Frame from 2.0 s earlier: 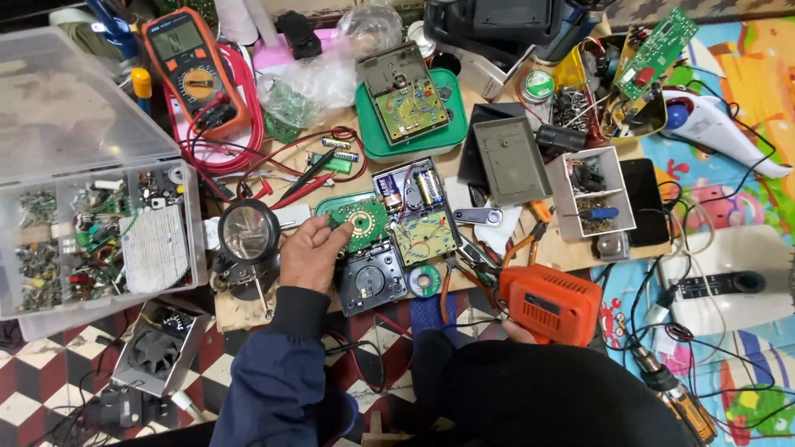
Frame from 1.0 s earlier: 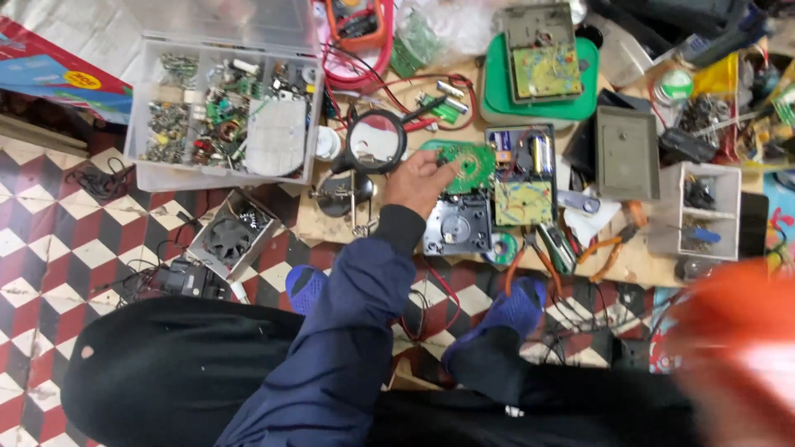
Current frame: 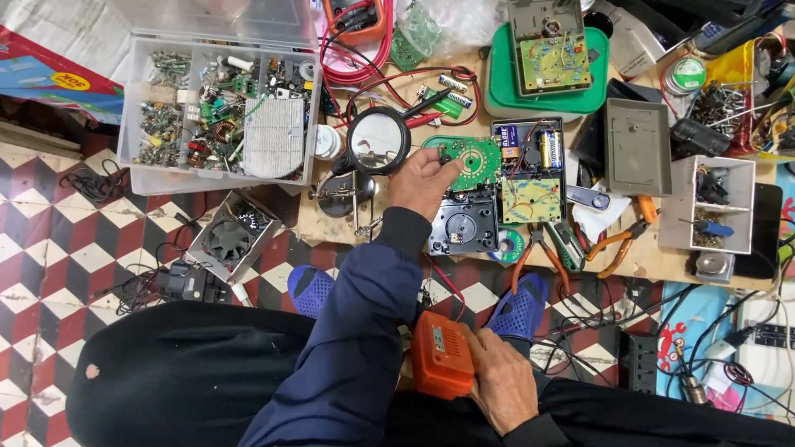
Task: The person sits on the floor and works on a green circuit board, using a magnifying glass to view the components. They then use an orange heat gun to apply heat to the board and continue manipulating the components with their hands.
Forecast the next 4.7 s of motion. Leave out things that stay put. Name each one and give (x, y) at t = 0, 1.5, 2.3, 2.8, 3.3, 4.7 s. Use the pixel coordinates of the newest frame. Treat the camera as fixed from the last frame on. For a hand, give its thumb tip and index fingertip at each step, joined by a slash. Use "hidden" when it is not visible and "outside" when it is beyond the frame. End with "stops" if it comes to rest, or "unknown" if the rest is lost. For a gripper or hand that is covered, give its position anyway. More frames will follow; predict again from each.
orange soldering/heat gun: (443, 356) (443, 355) (443, 353) (444, 357) outside outside
right hand: (450, 355)/(463, 341) (457, 353)/(461, 333) (455, 353)/(461, 334) (458, 356)/(460, 338) (720, 266)/(791, 242) (764, 242)/(770, 243)

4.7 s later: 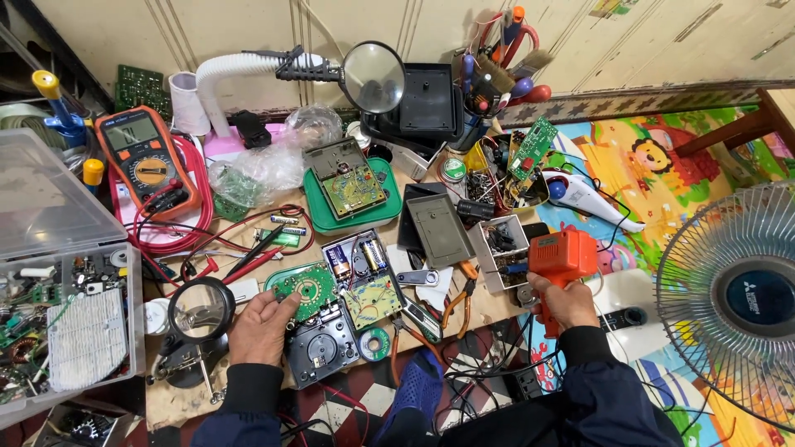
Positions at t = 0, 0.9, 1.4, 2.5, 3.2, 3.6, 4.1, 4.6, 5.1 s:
orange soldering/heat gun: (562, 258) (533, 263) (372, 294) (362, 286) (353, 286) (399, 320) (384, 332) (388, 328) (387, 325)
green circuit board with round dial contacts: (306, 291) (313, 295) (303, 293) (285, 294) (285, 295) (308, 292) stops
left hand: (297, 298)/(279, 291) (302, 300)/(290, 295) (298, 296)/(293, 293) (297, 292)/(296, 288) (297, 293)/(295, 282) (296, 297)/(291, 293) (299, 304)/(294, 299) (301, 301)/(294, 299) (298, 295)/(288, 291)
right hand: (531, 276)/(538, 273) (485, 269)/(488, 262) (344, 320)/(317, 310) (346, 319)/(315, 308) (329, 322)/(306, 310) (357, 339)/(395, 306) (343, 358)/(384, 318) (348, 358)/(389, 308) (347, 357)/(384, 308)

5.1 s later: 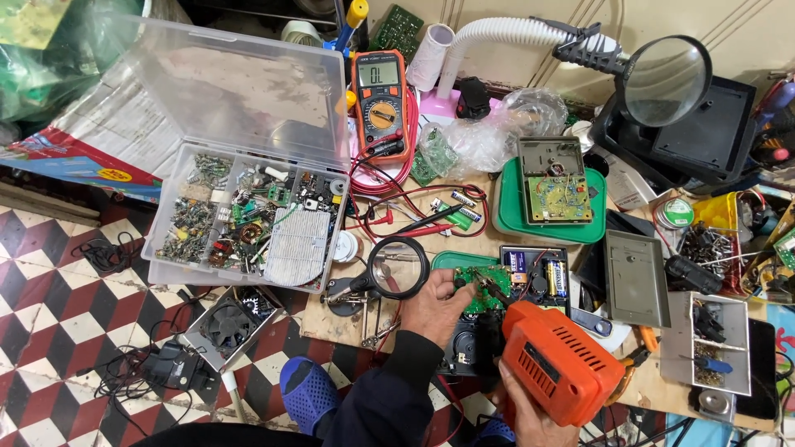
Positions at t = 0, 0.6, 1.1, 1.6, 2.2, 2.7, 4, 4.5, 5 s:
orange soldering/heat gun: (559, 361) (554, 361) (554, 358) (556, 358) (556, 359) (566, 363) (576, 353) (782, 348) (751, 350)
right hand: (502, 371)/(560, 341) (498, 371)/(554, 337) (499, 369)/(543, 346) (500, 367)/(543, 346) (501, 367)/(542, 345) (509, 367)/(543, 357) (525, 357)/(515, 372) (755, 342)/(713, 352) (729, 350)/(707, 354)

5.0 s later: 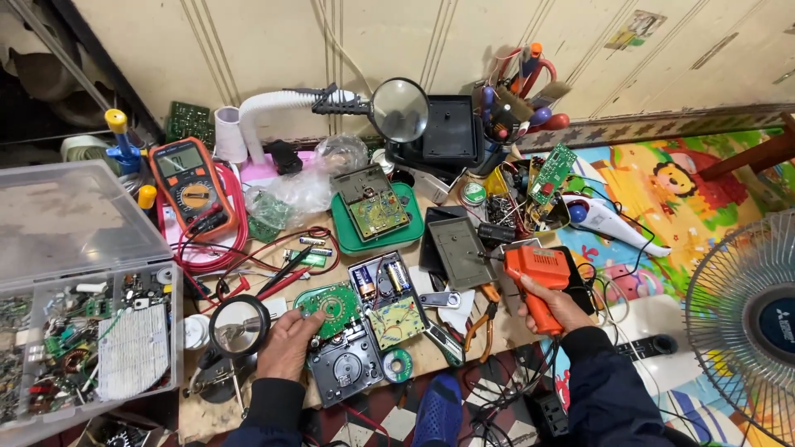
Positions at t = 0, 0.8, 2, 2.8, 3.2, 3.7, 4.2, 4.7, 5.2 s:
left hand: (321, 313)/(304, 311) (331, 315)/(322, 310) stops
right hand: (525, 279)/(520, 289) (374, 292)/(382, 271) (315, 296)/(313, 288) (324, 298)/(323, 289) stops

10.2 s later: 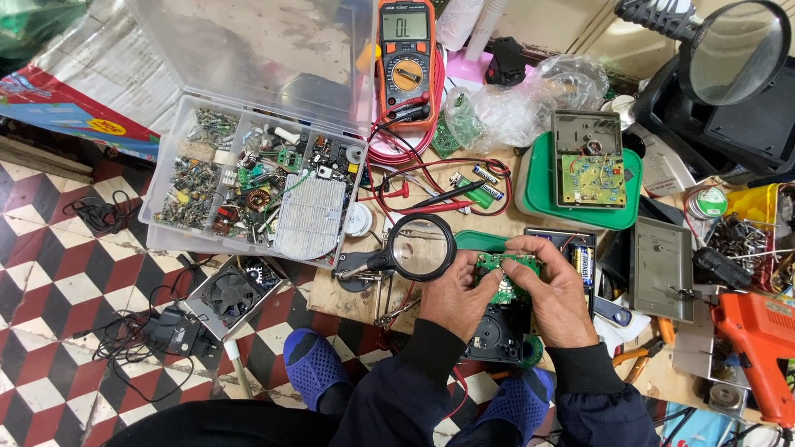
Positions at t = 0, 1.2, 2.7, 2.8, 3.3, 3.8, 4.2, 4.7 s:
orange soldering/heat gun: (755, 332) (755, 332) (755, 332) (755, 332) outside outside outside outside
left hand: (498, 272)/(491, 264) (497, 273)/(489, 263) (504, 268)/(477, 248) (496, 270)/(470, 255) (512, 274)/(476, 256) (515, 274)/(478, 255) (524, 279)/(479, 255) (516, 277)/(474, 254)
right hand: (506, 263)/(510, 242) (507, 260)/(514, 241) outside (777, 390)/(776, 369) (789, 363)/(764, 402) outside outside/(789, 426) (791, 407)/(782, 426)

